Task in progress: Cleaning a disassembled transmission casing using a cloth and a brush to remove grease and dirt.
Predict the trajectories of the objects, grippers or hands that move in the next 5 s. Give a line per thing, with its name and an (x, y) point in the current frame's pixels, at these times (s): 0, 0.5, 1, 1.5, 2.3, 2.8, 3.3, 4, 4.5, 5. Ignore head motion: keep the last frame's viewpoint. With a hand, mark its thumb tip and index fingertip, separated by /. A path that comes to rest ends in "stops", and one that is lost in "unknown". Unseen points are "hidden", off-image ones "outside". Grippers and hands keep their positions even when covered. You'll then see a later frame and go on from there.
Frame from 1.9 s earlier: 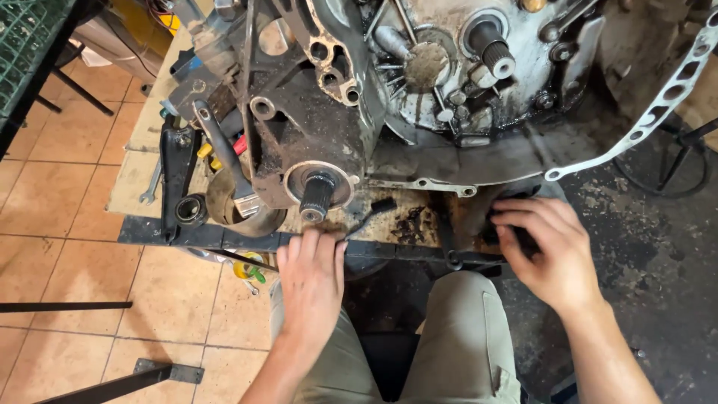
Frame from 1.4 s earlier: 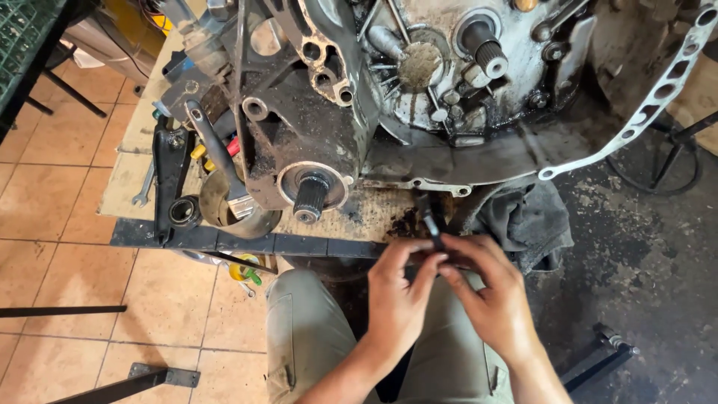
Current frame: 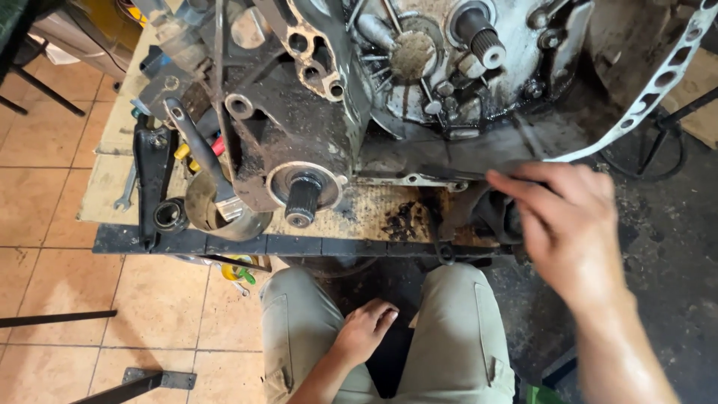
small black scrub brush with angled handle: (482, 176) (504, 190) (497, 186) (477, 185) (481, 186) (471, 160) (433, 162) (449, 169) (460, 185) (438, 153)
right hand: (524, 193)/(498, 181) (545, 206)/(523, 191) (538, 205)/(513, 190) (514, 200)/(491, 189) (518, 207)/(500, 192) (517, 172)/(490, 158) (477, 162)/(438, 157) (482, 181)/(459, 165) (502, 196)/(475, 184) (471, 151)/(439, 148)

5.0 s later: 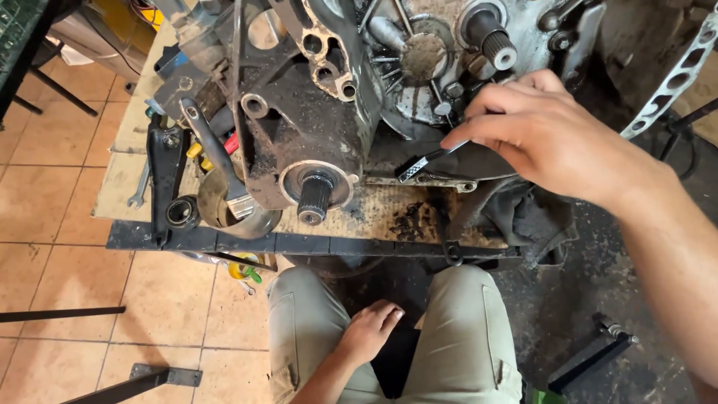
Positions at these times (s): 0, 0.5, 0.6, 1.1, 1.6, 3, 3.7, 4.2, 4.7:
small black scrub brush with angled handle: (444, 150) (445, 144) (439, 149) (439, 147) (447, 141) (508, 161) (449, 124) (451, 117) (451, 105)
left hand: (400, 311)/(400, 316) (399, 312)/(398, 316) (399, 311)/(398, 315) (399, 311)/(397, 317) (398, 311)/(397, 318) (416, 300)/(416, 290) (405, 305)/(405, 304) (442, 310)/(442, 293) (401, 220)/(395, 195)
right hand: (477, 149)/(445, 145) (457, 148)/(444, 135) (448, 152)/(436, 146) (451, 150)/(439, 147) (459, 143)/(447, 138) (523, 173)/(515, 154) (468, 135)/(455, 130) (495, 124)/(455, 127) (478, 130)/(462, 122)

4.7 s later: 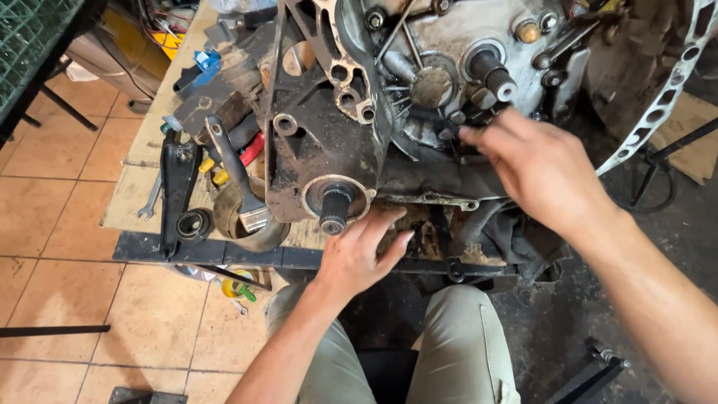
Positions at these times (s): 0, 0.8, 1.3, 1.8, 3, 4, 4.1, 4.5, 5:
small black scrub brush with angled handle: (458, 130) (427, 118) (428, 117) (426, 121) (434, 96) (421, 76) (424, 94) (453, 79) (444, 91)
left hand: (409, 235)/(404, 211) (405, 222)/(396, 205) (406, 224)/(401, 206) (407, 227)/(407, 211) (410, 227)/(406, 214) (408, 228)/(406, 214) (406, 228)/(402, 214) (419, 235)/(416, 218) (471, 245)/(472, 230)
right hand: (482, 153)/(468, 145) (445, 144)/(432, 129) (452, 137)/(431, 135) (435, 147)/(429, 142) (443, 122)/(433, 108) (431, 109)/(420, 88) (437, 125)/(426, 104) (460, 111)/(450, 95) (453, 125)/(443, 108)

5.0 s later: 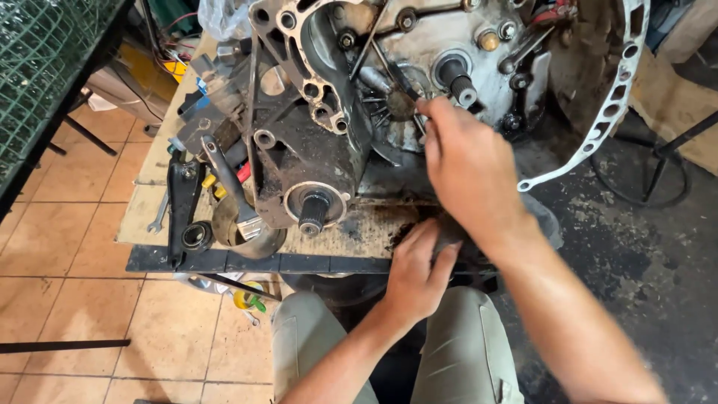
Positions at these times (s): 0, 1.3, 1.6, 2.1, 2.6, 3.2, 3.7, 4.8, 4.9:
dark gray cleaning cloth: (462, 238) (467, 186) (429, 190) (414, 192) (414, 199) (463, 198) (450, 213) (488, 190) (487, 187)
small black scrub brush with angled handle: (415, 99) (569, 108) (589, 104) (583, 106) (574, 110) (585, 102) (589, 95) (594, 101) (593, 104)
left hand: (453, 241)/(455, 228) (496, 230)/(480, 172) (438, 234)/(429, 185) (381, 214)/(405, 182) (382, 221)/(409, 196) (523, 169)/(524, 157) (485, 195)/(476, 177) (505, 124)/(522, 107) (491, 141)/(521, 108)
right hand: (426, 129)/(415, 114) (580, 148)/(588, 125) (595, 143)/(603, 121) (590, 144)/(600, 121) (585, 146)/(591, 125) (593, 143)/(603, 118) (596, 134)/(607, 111) (602, 140)/(609, 116) (601, 142)/(608, 117)

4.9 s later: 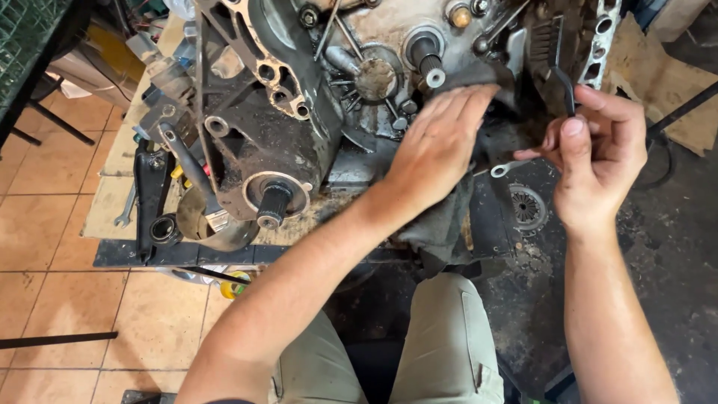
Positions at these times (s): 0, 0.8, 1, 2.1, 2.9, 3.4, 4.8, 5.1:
dark gray cleaning cloth: (458, 174) (454, 156) (462, 170) (452, 168) (453, 168) (458, 170) (469, 154) (476, 157)
small black scrub brush with angled handle: (565, 84) (564, 78) (561, 82) (568, 136) (581, 152) (580, 158) (620, 178) (627, 180)
left hand: (465, 125)/(494, 90) (486, 128)/(472, 86) (478, 152)/(481, 125) (479, 142)/(471, 100) (474, 147)/(465, 94) (481, 153)/(466, 115) (510, 119)/(513, 92) (495, 79)/(496, 96)
right hand: (572, 125)/(581, 98) (569, 122)/(578, 93) (570, 121)/(578, 92) (581, 170)/(582, 147) (597, 189)/(600, 163) (596, 194)/(597, 167) (628, 214)/(636, 189) (635, 215)/(641, 190)

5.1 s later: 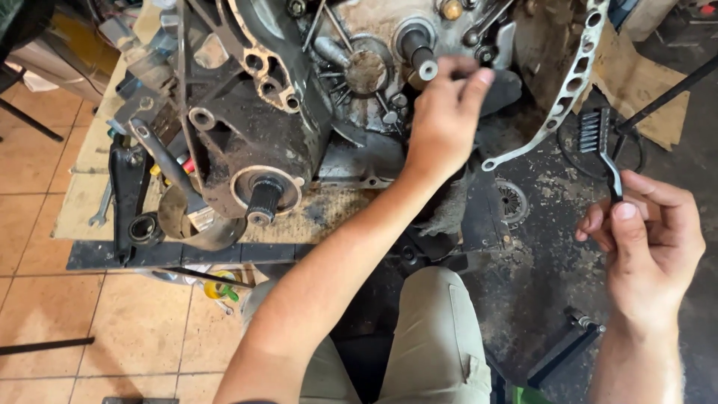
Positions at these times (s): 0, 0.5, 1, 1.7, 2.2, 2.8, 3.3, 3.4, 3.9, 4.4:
dark gray cleaning cloth: (469, 151) (480, 124) (514, 115) (510, 116) (508, 121) (499, 126) (494, 135) (494, 129) (487, 155) (486, 147)
small black scrub brush with angled handle: (614, 173) (616, 177) (647, 73) (645, 81) (647, 84) (646, 85) (643, 88) stops
left hand: (488, 73)/(488, 90) (464, 73)/(450, 61) (564, 97)/(559, 32) (531, 150)/(548, 83) (552, 153)/(537, 67) (595, 85)/outside (554, 114)/(544, 43) (567, 86)/(548, 14) (551, 138)/(520, 70) (584, 141)/(545, 33)
right hand: (621, 207)/(626, 183) (625, 212)/(630, 188) (630, 115)/(641, 86) (624, 118)/(643, 93) (630, 120)/(648, 95) (628, 124)/(643, 99) (627, 127)/(641, 100) (630, 124)/(642, 96) (628, 122)/(639, 99) (626, 130)/(639, 100)

